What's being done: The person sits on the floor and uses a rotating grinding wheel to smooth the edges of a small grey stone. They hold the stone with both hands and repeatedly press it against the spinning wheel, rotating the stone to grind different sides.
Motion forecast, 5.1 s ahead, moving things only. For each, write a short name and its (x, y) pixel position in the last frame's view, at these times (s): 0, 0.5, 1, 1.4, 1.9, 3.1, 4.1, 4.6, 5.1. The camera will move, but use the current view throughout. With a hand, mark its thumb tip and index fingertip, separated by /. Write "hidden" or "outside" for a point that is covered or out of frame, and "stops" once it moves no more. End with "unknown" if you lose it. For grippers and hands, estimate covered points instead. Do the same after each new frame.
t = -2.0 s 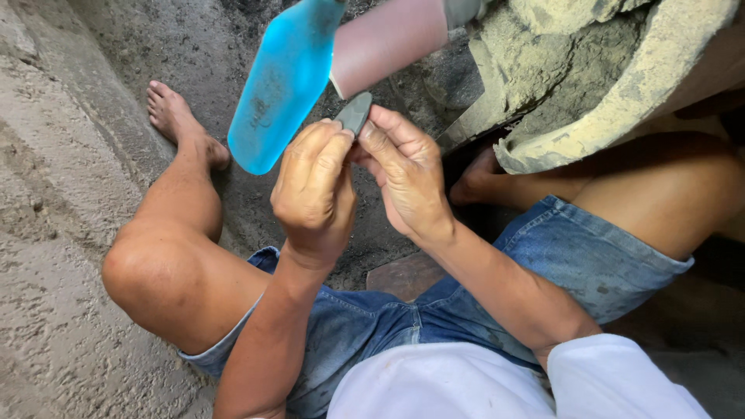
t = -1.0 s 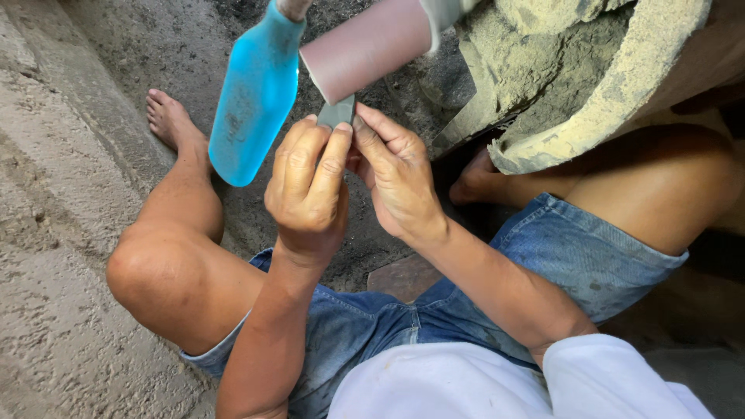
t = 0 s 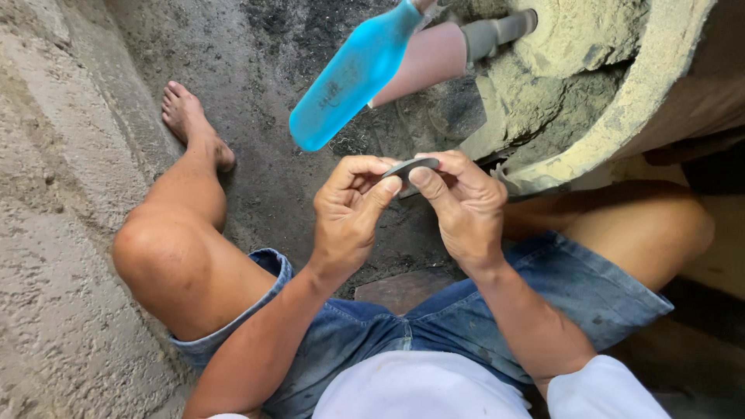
small flat grey oval stone: (409, 170) (405, 178) (397, 152) (388, 136) (377, 133) hidden hidden (405, 157) (400, 160)
left hand: (393, 178)/(387, 168) (383, 167)/(393, 161) (355, 133)/(396, 120) (341, 120)/(383, 107) (304, 102)/(368, 128) (347, 115)/(403, 105) (342, 115)/(403, 110) (395, 169)/(381, 136) (383, 169)/(402, 153)
right hand: (412, 170)/(417, 158) (433, 158)/(392, 177) (407, 156)/(410, 159) (396, 143)/(391, 144) (389, 132)/(384, 130) (372, 134)/(377, 119) (372, 135)/(377, 121) (403, 177)/(412, 161) (398, 173)/(412, 126)

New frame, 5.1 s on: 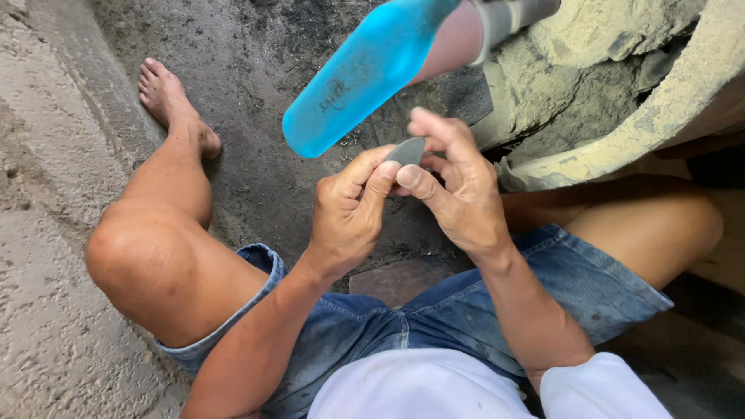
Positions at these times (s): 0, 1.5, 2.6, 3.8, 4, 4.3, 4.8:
small flat grey oval stone: (405, 154) (382, 112) (380, 114) (417, 133) (418, 125) (392, 105) (384, 101)
left hand: (386, 163)/(406, 146) (365, 138)/(379, 122) (371, 133)/(373, 129) (397, 132)/(410, 126) (400, 118)/(418, 109) (390, 94)/(411, 85) (377, 81)/(396, 70)
right hand: (403, 167)/(418, 115) (388, 115)/(385, 99) (386, 127)/(389, 107) (427, 147)/(430, 129) (424, 137)/(420, 135) (404, 115)/(395, 118) (388, 113)/(378, 111)

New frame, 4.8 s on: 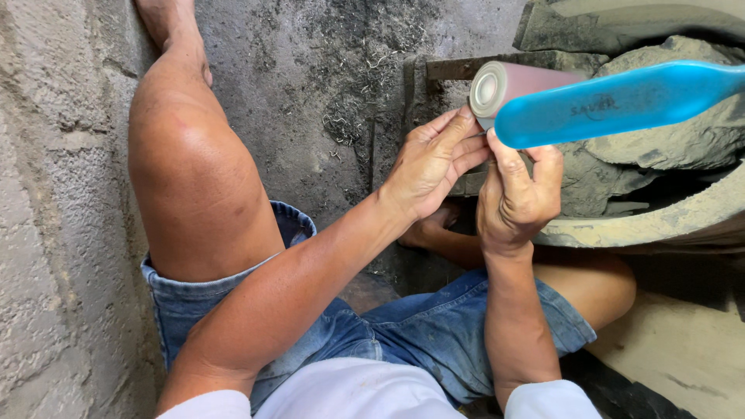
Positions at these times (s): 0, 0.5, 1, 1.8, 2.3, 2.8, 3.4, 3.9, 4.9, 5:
small flat grey oval stone: (485, 123) (487, 124) (486, 127) (490, 188) (479, 139) (486, 124) (484, 124) (486, 129) (490, 138) (489, 132)
left hand: (480, 103)/(492, 101) (480, 108)/(490, 106) (486, 114)/(495, 117) (495, 170)/(495, 154) (478, 130)/(487, 133) (482, 113)/(492, 120) (480, 117)/(490, 127) (484, 123)/(491, 129) (474, 151)/(487, 141) (468, 148)/(483, 142)
right hand: (497, 136)/(493, 130) (503, 134)/(500, 130) (501, 148)/(507, 148) (500, 197)/(505, 187) (495, 151)/(495, 149) (499, 139)/(501, 136) (501, 143)/(504, 138) (505, 154)/(512, 151) (482, 150)/(471, 142) (481, 143)/(468, 133)

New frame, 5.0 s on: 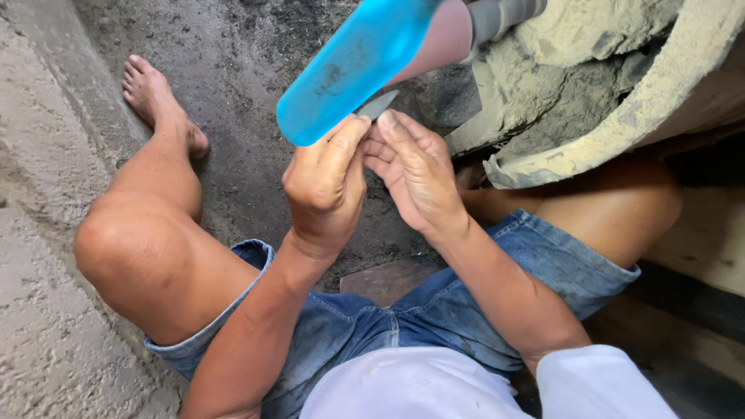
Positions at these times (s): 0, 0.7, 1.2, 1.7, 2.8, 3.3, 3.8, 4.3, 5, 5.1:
small flat grey oval stone: (377, 106) (386, 140) (382, 156) (384, 185) hidden hidden hidden (397, 164) (403, 120) (393, 135)
left hand: (356, 132)/(364, 122) (368, 158)/(361, 150) (390, 160)/(396, 136) (372, 147)/(375, 138) (382, 149)/(385, 151) (389, 155)/(391, 158) (394, 163)/(398, 164) (392, 159)/(392, 136) (307, 92)/(392, 96) (362, 116)/(399, 113)
right hand: (380, 118)/(368, 112) (388, 152)/(382, 149) (388, 168)/(385, 174) (398, 184)/(400, 191) unknown

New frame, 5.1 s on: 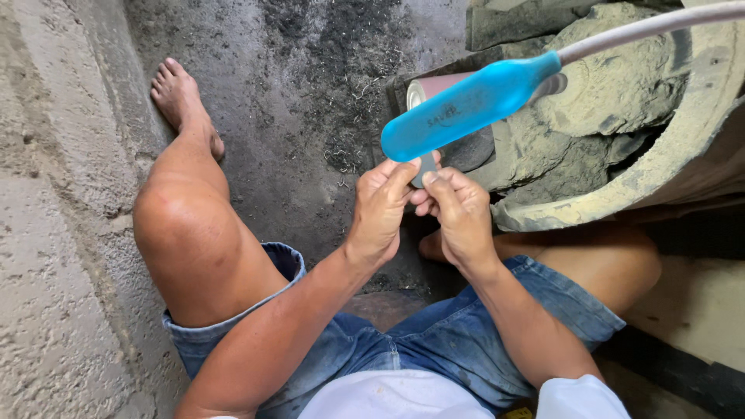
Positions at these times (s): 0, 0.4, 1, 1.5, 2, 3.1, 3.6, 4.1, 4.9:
small flat grey oval stone: (425, 170) (433, 146) (428, 159) (431, 147) (420, 151) (424, 149) (428, 152) (425, 156) (431, 159)
left hand: (406, 149)/(435, 152) (351, 110)/(431, 131) (354, 133)/(435, 136) (355, 126)/(437, 125) (346, 135)/(427, 131) (353, 129)/(437, 130) (358, 119)/(432, 138) (356, 126)/(436, 138) (362, 130)/(445, 135)
right hand: (429, 172)/(422, 182) (431, 144)/(418, 154) (433, 167)/(420, 176) (434, 155)/(420, 163) (422, 164)/(407, 172) (429, 154)/(416, 165) (430, 144)/(417, 154) (430, 157)/(418, 167) (435, 158)/(422, 169)

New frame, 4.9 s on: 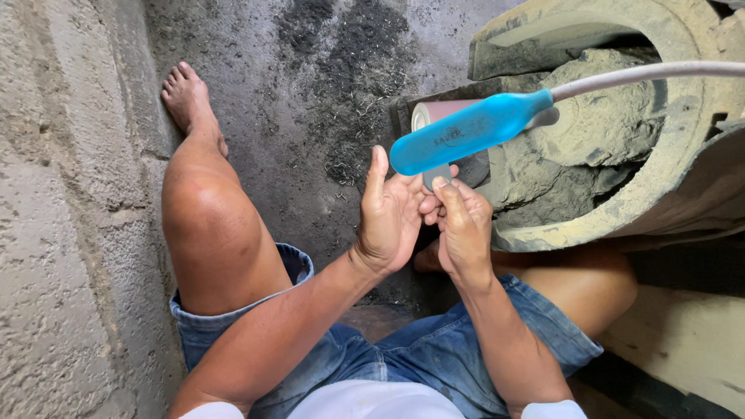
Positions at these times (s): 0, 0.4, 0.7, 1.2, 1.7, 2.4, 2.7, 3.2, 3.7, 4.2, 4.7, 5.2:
left hand: (375, 145)/(452, 156) (374, 140)/(441, 158) (374, 148)/(448, 160) (371, 147)/(444, 162) (370, 134)/(446, 149) (367, 144)/(445, 161) (363, 141)/(440, 163) (374, 148)/(449, 158) (369, 155)/(443, 157) (366, 142)/(437, 151) (364, 147)/(440, 157) (361, 145)/(435, 159)
right hand: (439, 177)/(426, 186) (435, 166)/(422, 174) (437, 184)/(424, 194) (436, 178)/(422, 188) (443, 166)/(424, 169) (435, 174)/(417, 179) (434, 168)/(416, 173) (438, 171)/(421, 177) (435, 182)/(419, 187) (435, 165)/(422, 175) (434, 173)/(419, 180) (432, 171)/(417, 178)

